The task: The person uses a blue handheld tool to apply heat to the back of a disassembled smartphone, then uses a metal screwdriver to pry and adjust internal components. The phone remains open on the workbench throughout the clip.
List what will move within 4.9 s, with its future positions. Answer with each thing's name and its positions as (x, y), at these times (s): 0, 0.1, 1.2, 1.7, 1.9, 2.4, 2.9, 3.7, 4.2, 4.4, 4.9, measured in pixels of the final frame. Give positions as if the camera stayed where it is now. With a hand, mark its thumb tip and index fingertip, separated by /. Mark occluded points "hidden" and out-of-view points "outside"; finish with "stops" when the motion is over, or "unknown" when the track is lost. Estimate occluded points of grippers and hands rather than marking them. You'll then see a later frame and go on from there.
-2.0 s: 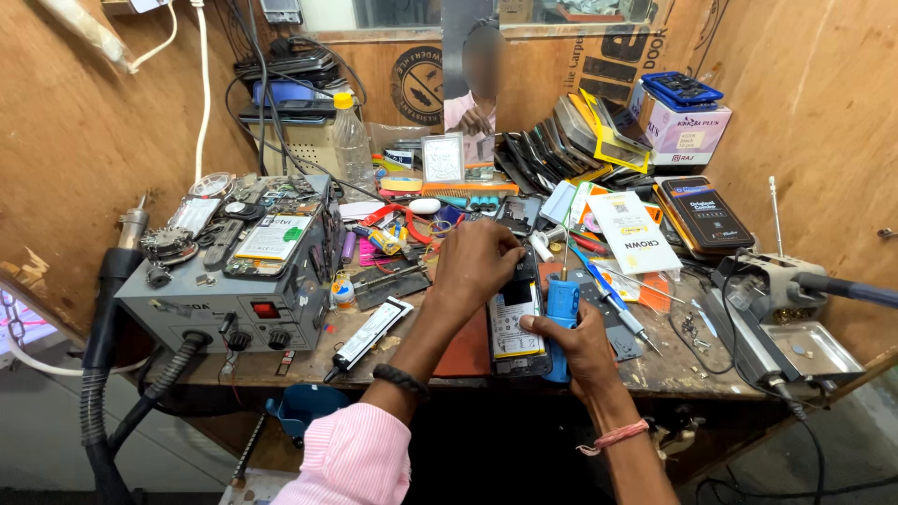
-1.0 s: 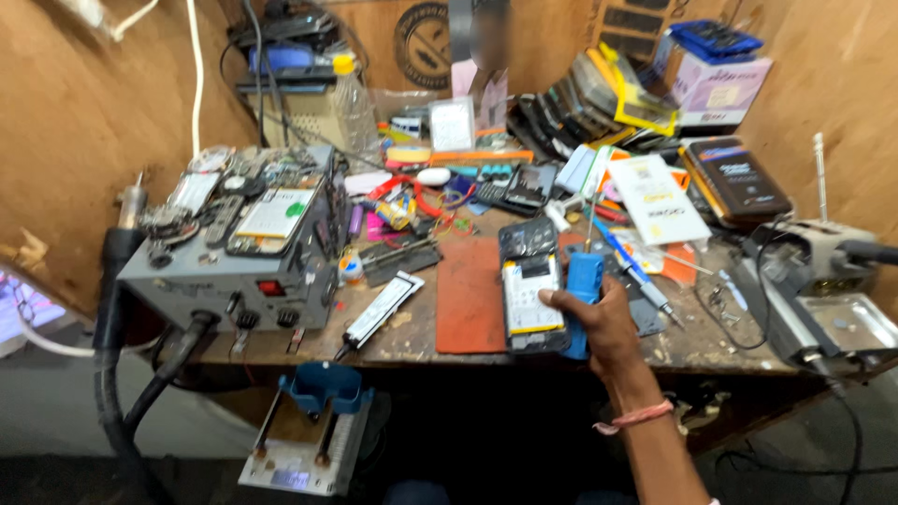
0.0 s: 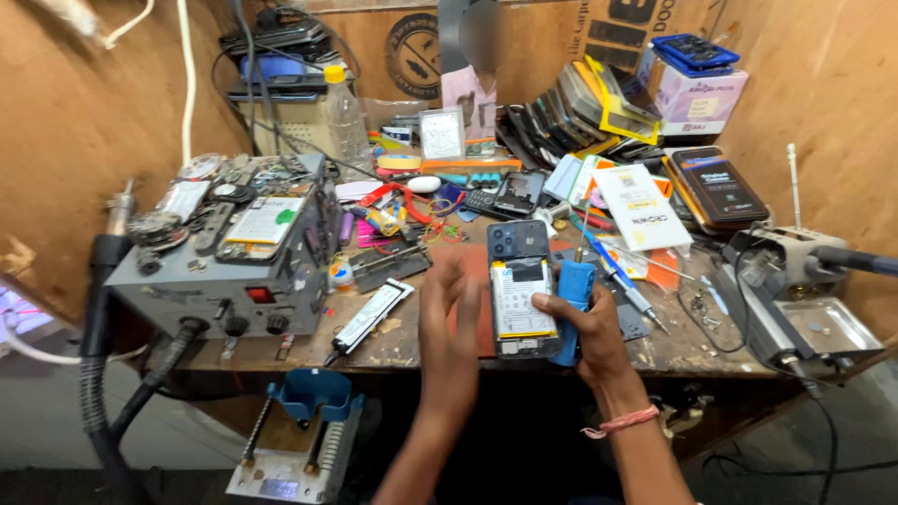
open smartphone with exposed battery: (522, 289) (524, 294) (492, 270) (491, 269) (486, 268) stops
blue electric tool with metal rod: (572, 300) (573, 303) (541, 429) (537, 433) (530, 431) (520, 422) (511, 408) (502, 372) stops
left hand: (473, 276)/(461, 255) (463, 252)/(481, 249) (435, 221)/(519, 221) (436, 221)/(520, 223) (430, 222)/(512, 220) (425, 223)/(509, 221) (428, 223)/(511, 221) (432, 219)/(518, 220) (423, 224)/(507, 219) stops
right hand: (540, 302)/(548, 276) (539, 305)/(542, 281) (525, 412)/(531, 386) (521, 418)/(528, 395) (516, 419)/(529, 388) (506, 416)/(530, 374) (498, 400)/(519, 365) (487, 360)/(505, 344) (479, 368)/(499, 344) stops

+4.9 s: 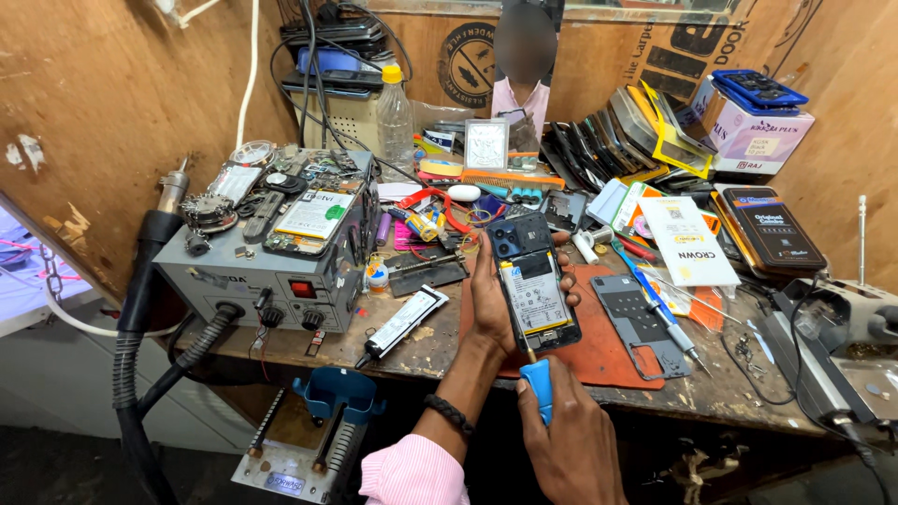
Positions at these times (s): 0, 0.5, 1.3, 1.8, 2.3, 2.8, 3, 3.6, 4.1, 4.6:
open smartphone with exposed battery: (533, 282) (532, 283) (534, 282) (540, 282) (540, 280) (539, 282) (538, 282) (537, 286) (559, 298) (563, 300)
blue electric tool with metal rod: (540, 393) (532, 390) (552, 378) (556, 357) (551, 366) (554, 386) (555, 390) (567, 384) (613, 333) (613, 335)
left hand: (476, 231)/(562, 234) (474, 233)/(562, 237) (476, 231)/(566, 234) (488, 230)/(583, 238) (483, 227)/(576, 235) (481, 228)/(573, 234) (482, 230)/(572, 234) (482, 232)/(576, 234) (499, 237)/(551, 245) (525, 248)/(515, 255)
right hand: (525, 383)/(544, 359) (518, 384)/(542, 354) (536, 370)/(560, 343) (538, 350)/(559, 341) (537, 359)/(563, 329) (538, 381)/(563, 350) (537, 384)/(563, 350) (540, 374)/(573, 352) (566, 320)/(577, 304) (568, 325)/(583, 310)

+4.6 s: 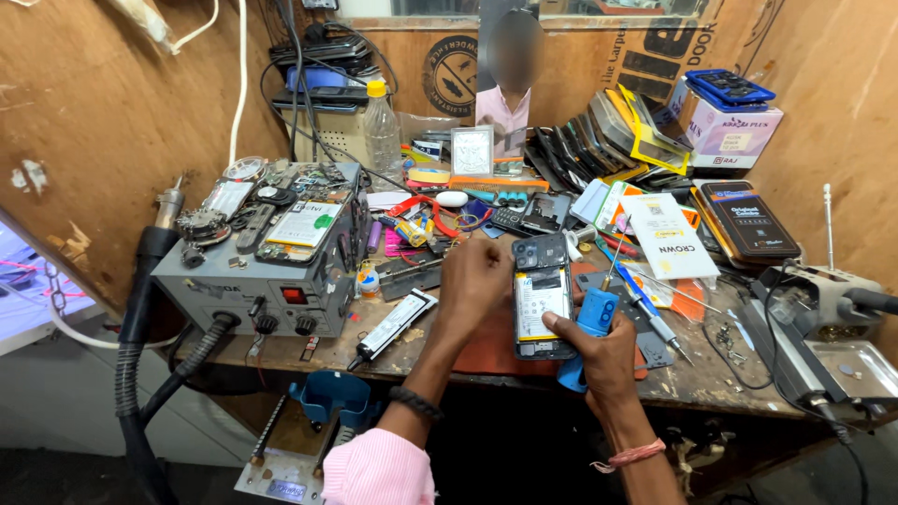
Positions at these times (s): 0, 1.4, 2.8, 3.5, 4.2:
open smartphone with exposed battery: (543, 296) (525, 278) (524, 284) (528, 301) (530, 300)
blue electric tool with metal rod: (592, 328) (599, 336) (591, 331) (601, 360) (607, 379)
left hand: (507, 248)/(498, 256) (512, 247)/(534, 262) (536, 277)/(533, 264) (535, 280)/(536, 272) (537, 282)/(538, 271)
right hand: (548, 320)/(563, 305) (600, 303)/(578, 294) (552, 321)/(566, 291) (586, 350)/(598, 339) (587, 370)/(603, 363)

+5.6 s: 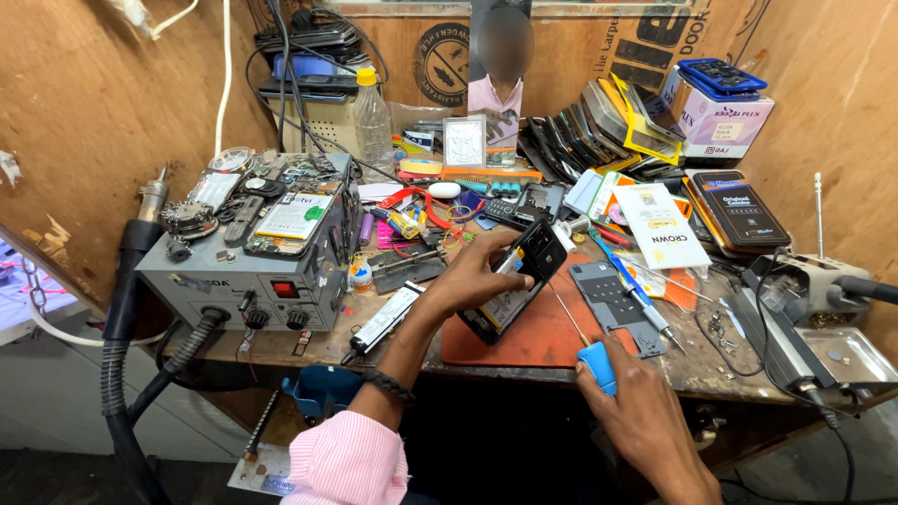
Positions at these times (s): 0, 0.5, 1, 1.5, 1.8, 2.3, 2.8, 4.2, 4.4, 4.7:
open smartphone with exposed battery: (515, 278) (517, 277) (515, 270) (502, 269) stops
blue electric tool with metal rod: (600, 370) (596, 374) (594, 388) (575, 411) stops
left hand: (530, 285)/(532, 245) (531, 285)/(533, 243) (529, 262)/(520, 233) (509, 255)/(497, 240) stops
right hand: (582, 367)/(601, 344) (577, 375)/(598, 349) (572, 371)/(599, 345) (552, 395)/(587, 357) (548, 395)/(588, 356) (550, 400)/(588, 360) (547, 397)/(585, 353) stops

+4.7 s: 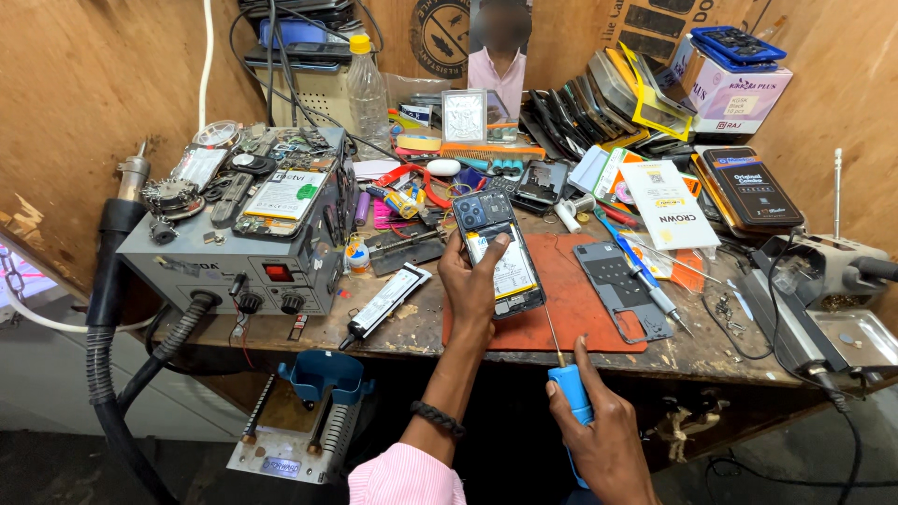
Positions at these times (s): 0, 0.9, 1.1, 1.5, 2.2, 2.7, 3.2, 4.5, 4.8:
open smartphone with exposed battery: (500, 254) (504, 255) (499, 252) (533, 280) (548, 295) (546, 316) stops
blue electric tool with metal rod: (572, 401) (572, 402) (572, 399) (612, 412) (633, 371) (570, 318) (562, 268) (563, 296) (542, 304)
left hand: (503, 238)/(491, 226) (507, 240)/(497, 227) (505, 238)/(495, 225) (544, 269)/(527, 258) (547, 345)/(542, 321) (488, 335)/(471, 329) (466, 290)/(440, 302) (510, 328)/(498, 322) (506, 354)/(488, 379)
right hand: (546, 384)/(584, 334) (547, 381)/(584, 336) (553, 379)/(585, 336) (608, 376)/(601, 354) (597, 375)/(630, 353) (581, 306)/(581, 297) (563, 250)/(573, 247) (559, 281)/(566, 272) (545, 280)/(543, 275)

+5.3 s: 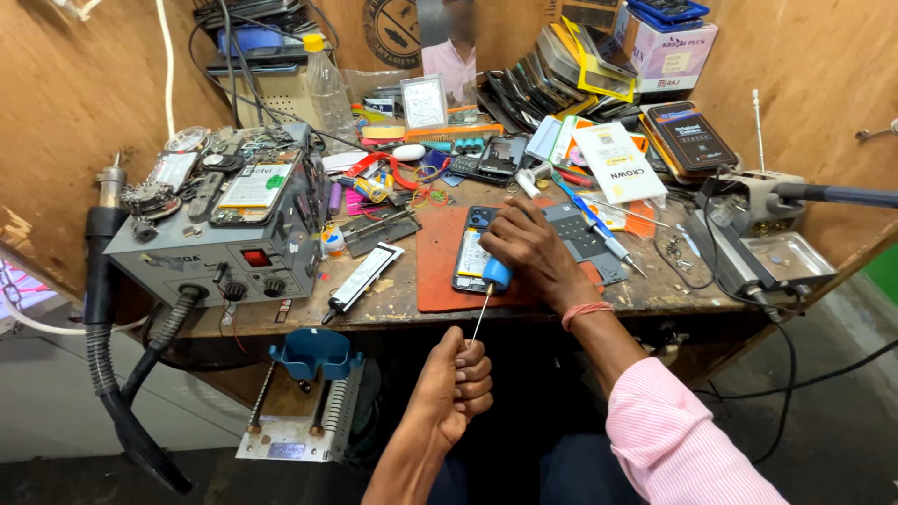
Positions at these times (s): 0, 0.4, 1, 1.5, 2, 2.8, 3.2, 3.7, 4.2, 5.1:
open smartphone with exposed battery: (478, 251) (478, 251) (478, 251) (478, 251) (478, 251) (490, 248) (487, 216) (447, 192) (429, 197) (451, 194)
blue electric tool with metal rod: (497, 271) (505, 251) (510, 249) (501, 265) (510, 232) (561, 212) (552, 204) (542, 281) (540, 290) (524, 274)
left hand: (464, 332)/(454, 367) (464, 369)/(456, 411) (473, 311)/(463, 311) (465, 332)/(456, 365) (417, 405)/(426, 434) (515, 262)/(465, 232) (498, 213)/(486, 209) (472, 209)/(447, 182) (430, 195)/(440, 181) (468, 210)/(451, 197)
right hand: (496, 246)/(491, 242) (501, 233)/(498, 229) (498, 232)/(504, 225) (499, 242)/(494, 240) (513, 222)/(509, 215) (542, 197)/(567, 195) (523, 207)/(562, 186) (533, 251)/(528, 263) (526, 257)/(524, 278) (519, 240)/(509, 261)

